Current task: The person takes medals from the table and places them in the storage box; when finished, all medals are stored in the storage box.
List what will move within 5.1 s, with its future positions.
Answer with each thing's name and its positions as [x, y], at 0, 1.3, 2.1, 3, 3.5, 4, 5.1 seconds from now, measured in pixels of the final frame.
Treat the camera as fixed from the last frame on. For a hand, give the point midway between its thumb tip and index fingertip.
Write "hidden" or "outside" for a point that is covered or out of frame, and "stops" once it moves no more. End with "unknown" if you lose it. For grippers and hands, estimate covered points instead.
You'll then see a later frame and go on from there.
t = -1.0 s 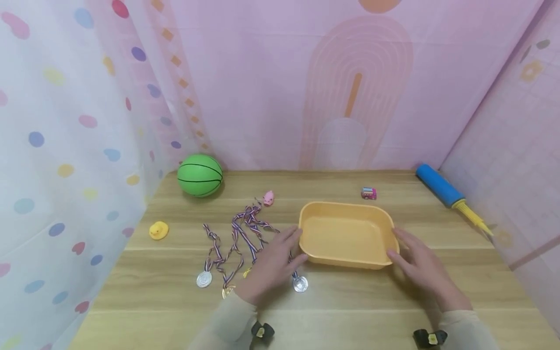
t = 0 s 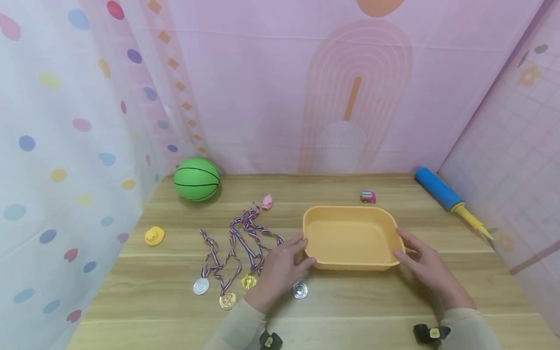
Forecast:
silver medal with striped ribbon: [300, 290] [300, 290] [300, 290] [298, 289] [297, 290] [296, 289] [279, 249]
left hand: [299, 248] [298, 248] [278, 261] [285, 290] [284, 289] [286, 290] [267, 239]

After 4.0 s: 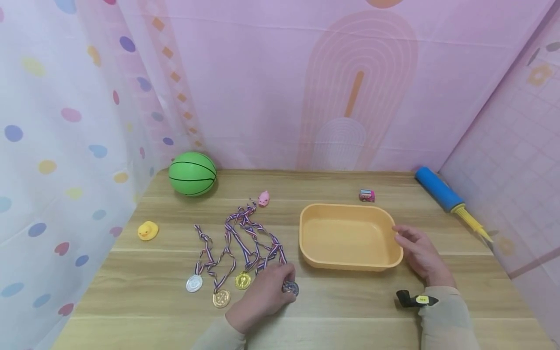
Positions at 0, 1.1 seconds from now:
silver medal with striped ribbon: [291, 289] [274, 248]
left hand: [281, 289] [262, 237]

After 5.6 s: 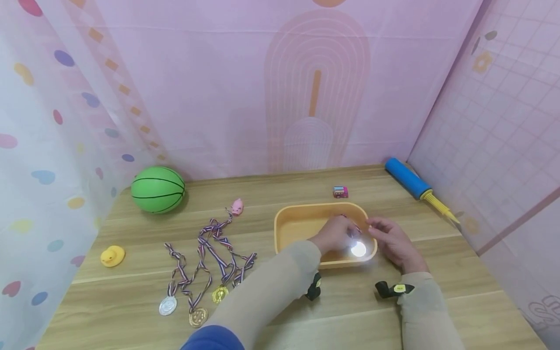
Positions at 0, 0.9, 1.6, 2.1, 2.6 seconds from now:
silver medal with striped ribbon: [358, 249] [341, 243] [356, 245] stops
left hand: [344, 241] [324, 228] [335, 246] [341, 247] [293, 222]

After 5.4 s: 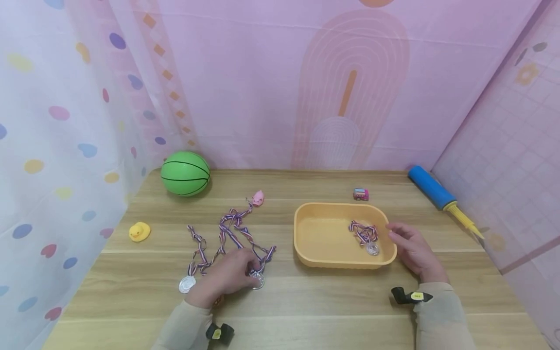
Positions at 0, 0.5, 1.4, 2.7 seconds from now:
silver medal with striped ribbon: [256, 280] [259, 278] [260, 265] [254, 225]
left hand: [248, 276] [249, 274] [250, 257] [238, 217]

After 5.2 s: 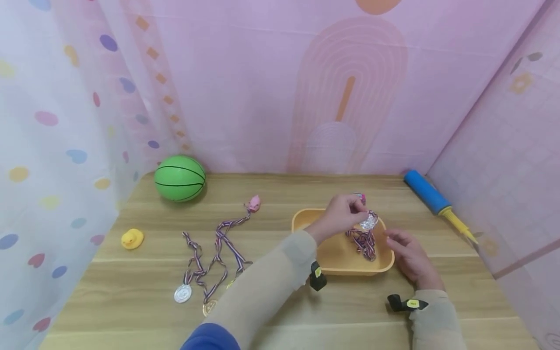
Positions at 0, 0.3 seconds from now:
silver medal with striped ribbon: [367, 222] [355, 206]
left hand: [353, 214] [338, 200]

